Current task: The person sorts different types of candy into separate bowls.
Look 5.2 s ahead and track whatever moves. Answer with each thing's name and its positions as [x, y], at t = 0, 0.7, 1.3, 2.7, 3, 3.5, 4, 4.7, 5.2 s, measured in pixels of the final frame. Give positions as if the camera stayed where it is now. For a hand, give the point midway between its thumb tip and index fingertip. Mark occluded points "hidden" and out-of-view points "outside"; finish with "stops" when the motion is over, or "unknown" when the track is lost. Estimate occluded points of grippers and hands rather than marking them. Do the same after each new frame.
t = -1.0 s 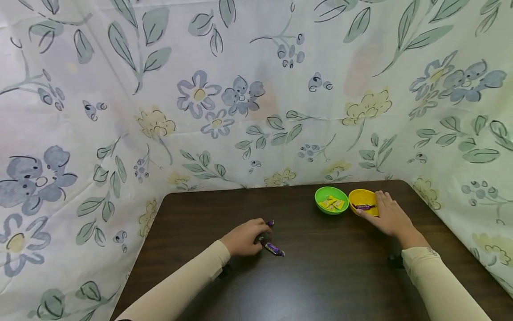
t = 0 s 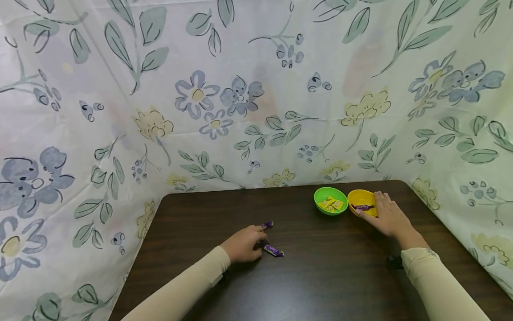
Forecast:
purple wrapped candy: [272, 251] [274, 251] [276, 252] [298, 241] [304, 237] [319, 226] [338, 215] [364, 210] [364, 210]
left hand: [263, 249] [268, 251] [268, 254] [293, 243] [299, 240] [314, 230] [334, 219] [349, 199] [307, 211]

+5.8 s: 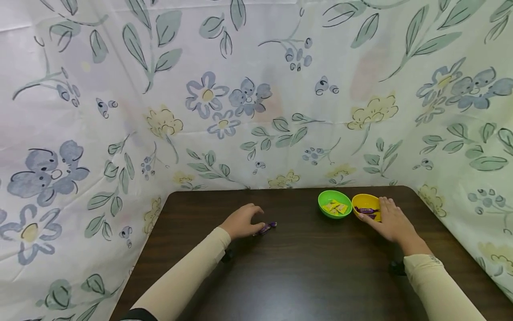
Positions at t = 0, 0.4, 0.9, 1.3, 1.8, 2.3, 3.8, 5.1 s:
purple wrapped candy: [265, 228] [265, 228] [267, 227] [269, 229] [271, 229] [272, 230] [290, 227] [312, 233]
left hand: [264, 221] [263, 232] [266, 233] [267, 233] [267, 232] [268, 233] [288, 231] [309, 238]

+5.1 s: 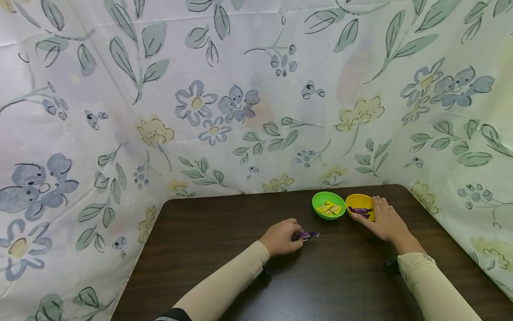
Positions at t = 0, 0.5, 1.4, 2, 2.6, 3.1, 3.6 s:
purple wrapped candy: [305, 235] [316, 234] [335, 219] [343, 209] [351, 204] [359, 207] [359, 207]
left hand: [303, 241] [314, 239] [334, 225] [342, 213] [350, 205] [350, 206] [313, 211]

